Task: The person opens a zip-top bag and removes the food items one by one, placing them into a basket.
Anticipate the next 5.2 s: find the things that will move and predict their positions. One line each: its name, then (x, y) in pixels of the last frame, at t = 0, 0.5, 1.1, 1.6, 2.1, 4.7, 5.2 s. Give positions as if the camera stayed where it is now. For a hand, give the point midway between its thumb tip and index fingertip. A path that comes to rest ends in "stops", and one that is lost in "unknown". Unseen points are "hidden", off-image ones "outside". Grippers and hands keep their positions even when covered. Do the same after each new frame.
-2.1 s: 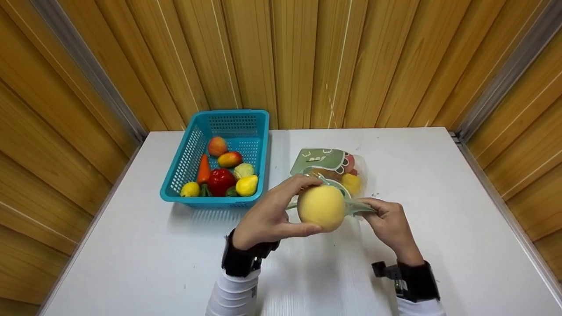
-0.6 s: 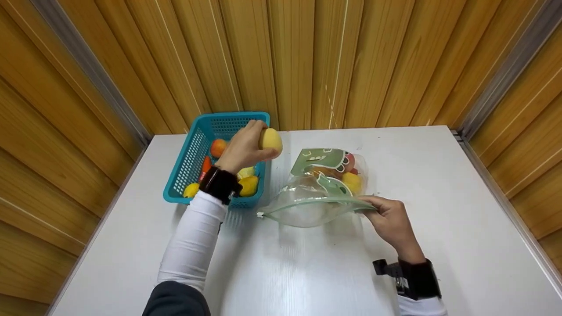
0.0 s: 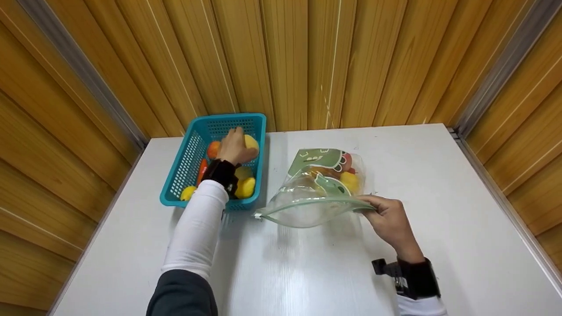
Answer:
left hand: (254, 144) (254, 153) (257, 160) (291, 162) (328, 222) unknown

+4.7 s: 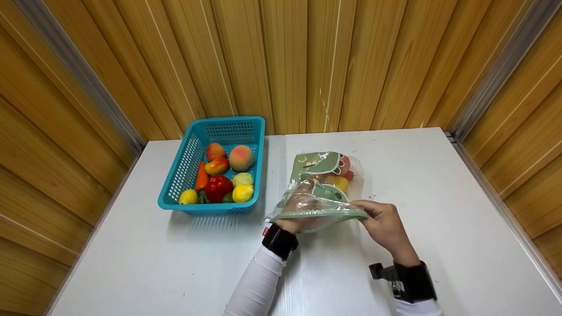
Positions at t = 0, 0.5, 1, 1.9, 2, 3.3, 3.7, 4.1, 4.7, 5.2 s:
yellow lemon: hidden hidden (316, 211) (319, 223) (320, 223) (255, 157) (243, 150) (238, 154) hidden hidden

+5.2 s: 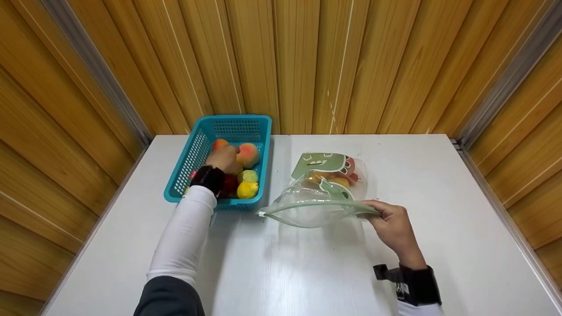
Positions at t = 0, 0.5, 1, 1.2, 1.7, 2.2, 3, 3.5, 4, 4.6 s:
left hand: (244, 162) (249, 160) (279, 167) (295, 185) (332, 224) (327, 212) (351, 189) (348, 190) unknown

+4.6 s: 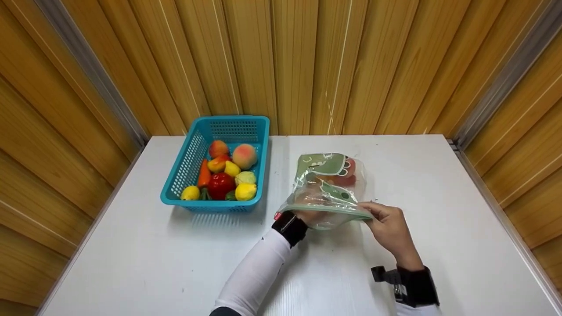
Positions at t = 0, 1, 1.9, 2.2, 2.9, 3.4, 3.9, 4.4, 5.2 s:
yellow lemon: hidden hidden (318, 215) (318, 217) (318, 222) (316, 224) (314, 223) (316, 222) (296, 194)

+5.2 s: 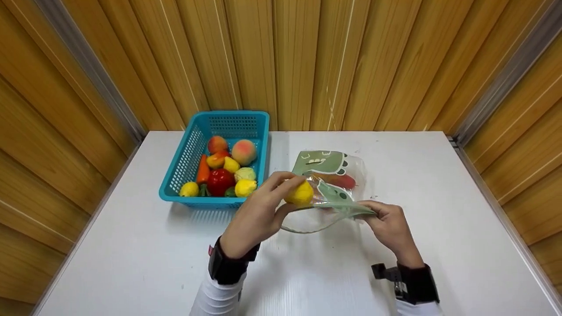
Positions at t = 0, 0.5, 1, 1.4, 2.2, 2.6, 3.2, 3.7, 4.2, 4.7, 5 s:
yellow lemon: (299, 192) (273, 159) (253, 151) (250, 157) stops
left hand: (306, 197) (281, 162) (262, 151) (257, 159) (257, 157) (270, 159) (311, 201) (331, 222) (328, 215) (337, 203) (348, 194)

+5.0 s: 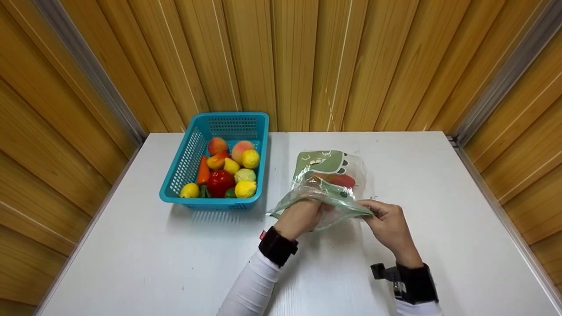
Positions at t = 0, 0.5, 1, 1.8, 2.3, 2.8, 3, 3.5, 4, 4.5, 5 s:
small red-pink apple: (326, 205) (326, 205) (326, 205) (323, 206) (321, 210) (324, 211) (325, 213) (326, 219) (310, 202) (276, 168) (247, 159)
left hand: (348, 193) (355, 198) (355, 199) (345, 196) (333, 206) (344, 204) (336, 210) (327, 224) (317, 206) (281, 172) (251, 160)

